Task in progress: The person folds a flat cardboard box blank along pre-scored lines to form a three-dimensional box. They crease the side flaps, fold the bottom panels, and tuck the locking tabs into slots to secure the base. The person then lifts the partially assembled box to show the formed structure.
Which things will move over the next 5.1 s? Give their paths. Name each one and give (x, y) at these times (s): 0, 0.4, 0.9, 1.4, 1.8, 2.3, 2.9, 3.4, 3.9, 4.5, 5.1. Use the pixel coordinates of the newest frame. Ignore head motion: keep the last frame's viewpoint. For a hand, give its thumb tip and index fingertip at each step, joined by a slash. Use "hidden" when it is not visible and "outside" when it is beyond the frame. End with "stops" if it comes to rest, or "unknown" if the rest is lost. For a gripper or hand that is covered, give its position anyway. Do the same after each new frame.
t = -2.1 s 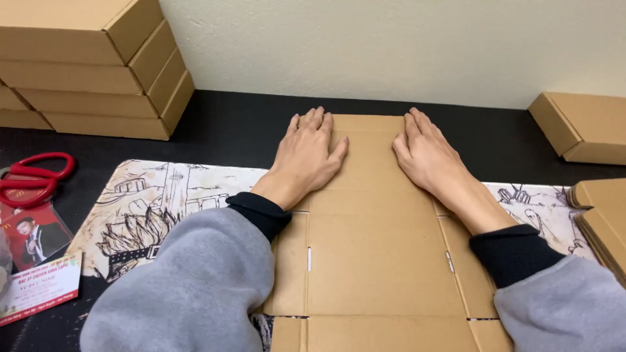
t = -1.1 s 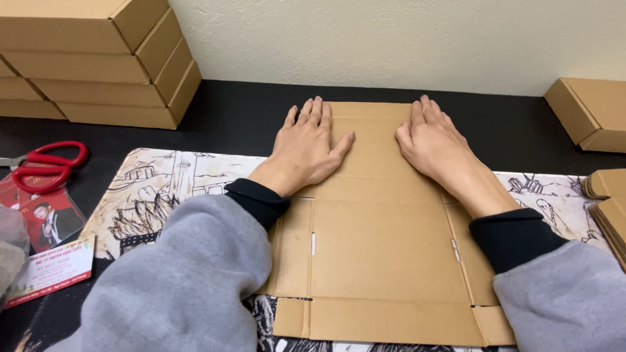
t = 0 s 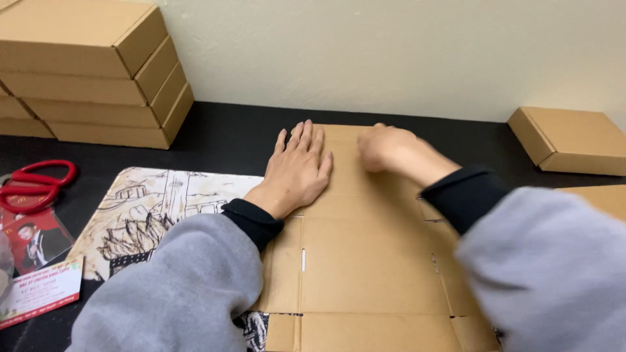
flat cardboard box blank: (364, 220) (364, 219) (362, 220) (359, 219) (361, 216) (361, 215) (362, 215) (366, 215) (373, 215) (356, 212) (356, 201)
left hand: (331, 155)/(320, 130) (329, 154)/(321, 137) (315, 147)/(322, 137) (303, 102)/(308, 109) (313, 103)/(316, 103) (317, 106)/(321, 105) (338, 131)/(329, 119) (343, 188)/(331, 126) (331, 196)/(327, 125) (317, 191)/(317, 126) (322, 177)/(314, 123)
right hand: (368, 148)/(373, 153) (362, 147)/(375, 154) (331, 143)/(342, 160) (307, 149)/(311, 148) (304, 169)/(299, 147) (302, 194)/(299, 150) (295, 189)/(300, 148) (319, 186)/(324, 140) (362, 193)/(359, 139) (389, 184)/(383, 136) (388, 149)/(381, 131)

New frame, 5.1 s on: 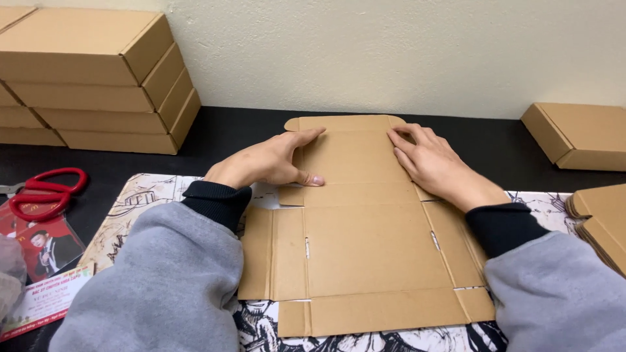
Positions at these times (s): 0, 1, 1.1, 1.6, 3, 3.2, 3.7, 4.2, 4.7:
left hand: (328, 183)/(319, 128) (327, 186)/(318, 131) (327, 185)/(320, 132) (323, 186)/(315, 126) (307, 202)/(307, 140) (307, 203)/(309, 141) (305, 204)/(305, 135) (302, 205)/(312, 145) (305, 200)/(320, 147)
right hand: (396, 152)/(388, 134) (398, 181)/(390, 131) (395, 182)/(388, 130) (320, 184)/(313, 135) (304, 211)/(320, 133) (309, 210)/(320, 133) (315, 180)/(322, 137) (350, 185)/(350, 130) (423, 188)/(410, 136)

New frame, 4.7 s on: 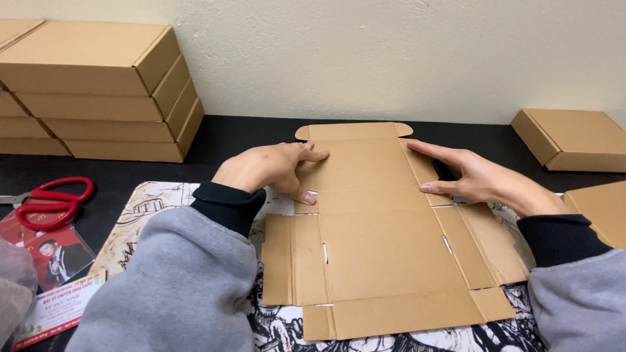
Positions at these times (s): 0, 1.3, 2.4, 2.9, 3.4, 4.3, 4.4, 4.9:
flat cardboard box blank: (376, 212) (375, 212) (394, 203) stops
left hand: (312, 204)/(324, 153) (314, 202)/(322, 157) (336, 201)/(339, 162) (313, 214)/(327, 166) (310, 215)/(326, 164) (315, 217)/(321, 166) (315, 215)/(323, 166) (307, 215)/(327, 166)
right hand: (424, 190)/(410, 142) (384, 208)/(358, 144) (337, 202)/(333, 149) (319, 211)/(320, 152) (314, 219)/(321, 153) (320, 251)/(317, 158) (320, 256)/(315, 160) (319, 283)/(310, 166)

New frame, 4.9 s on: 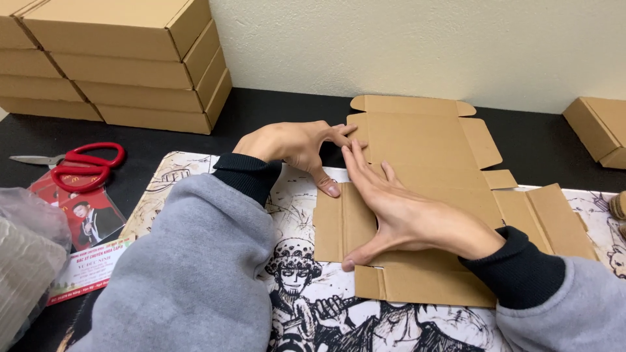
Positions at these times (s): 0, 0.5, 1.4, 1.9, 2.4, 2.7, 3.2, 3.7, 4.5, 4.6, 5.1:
flat cardboard box blank: (432, 190) (420, 189) (418, 188) (420, 189) (421, 191) (415, 190) (413, 195) (411, 197) (402, 191) stops
left hand: (335, 197)/(357, 147) (350, 187)/(354, 149) (350, 199)/(350, 151) (348, 198)/(347, 152) (363, 203)/(358, 170) (356, 201)/(351, 156) (346, 193)/(349, 164) (343, 196)/(348, 170) (345, 202)/(335, 166) (345, 212)/(344, 169) (346, 258)/(365, 156)
right hand: (344, 268)/(341, 145) (360, 186)/(358, 140) (366, 210)/(364, 143) (361, 242)/(356, 157) (354, 257)/(356, 161) (352, 263)/(349, 167) (339, 290)/(346, 172) (333, 291)/(347, 173) (367, 265)/(366, 171) (367, 265)/(366, 168) (399, 269)/(391, 179)

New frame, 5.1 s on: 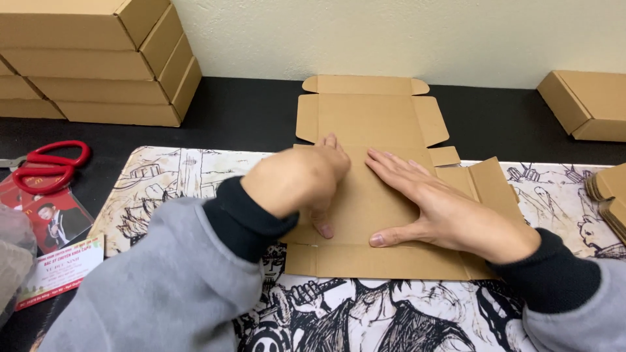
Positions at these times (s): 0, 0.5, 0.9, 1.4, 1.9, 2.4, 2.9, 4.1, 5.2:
flat cardboard box blank: (374, 168) (372, 167) (364, 165) (369, 164) (365, 165) (360, 149) stops
left hand: (324, 240)/(342, 138) (323, 255)/(341, 146) (313, 254)/(333, 146) (311, 254)/(335, 147) (310, 264)/(328, 154) (371, 222)/(324, 189) (393, 94)/(407, 82) (419, 82)/(424, 62) (434, 100)/(452, 52)
right hand: (375, 247)/(366, 158) (384, 244)/(378, 168) (439, 261)/(403, 163) (448, 272)/(406, 162) (441, 227)/(424, 164) (399, 212)/(378, 126) (392, 195)/(388, 109) (427, 207)/(412, 127) (424, 206)/(437, 108)

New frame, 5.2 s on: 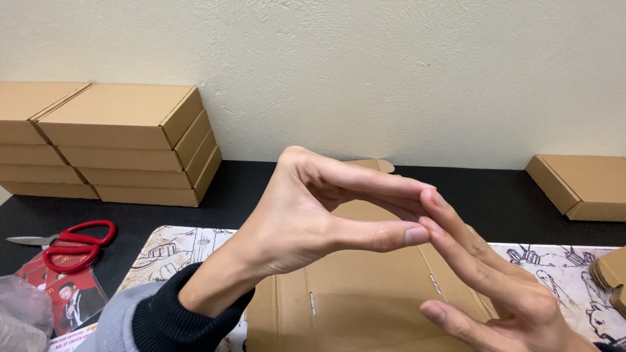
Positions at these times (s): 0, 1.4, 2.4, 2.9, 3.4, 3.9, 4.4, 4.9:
flat cardboard box blank: (360, 252) (360, 252) (360, 252) (360, 252) (360, 252) (360, 252) (367, 255) (407, 271)
left hand: (416, 239)/(428, 197) (418, 216)/(426, 197) (421, 217)/(427, 201) (420, 219)/(426, 202) (420, 222)/(425, 201) (418, 218)/(425, 202) (353, 265)/(347, 214) (402, 291)/(370, 284)
right hand: (425, 308)/(426, 222) (420, 300)/(424, 225) (419, 303)/(422, 231) (420, 304)/(422, 229) (420, 304)/(418, 236) (420, 306)/(417, 235) (434, 301)/(451, 284) (436, 232)/(432, 205)

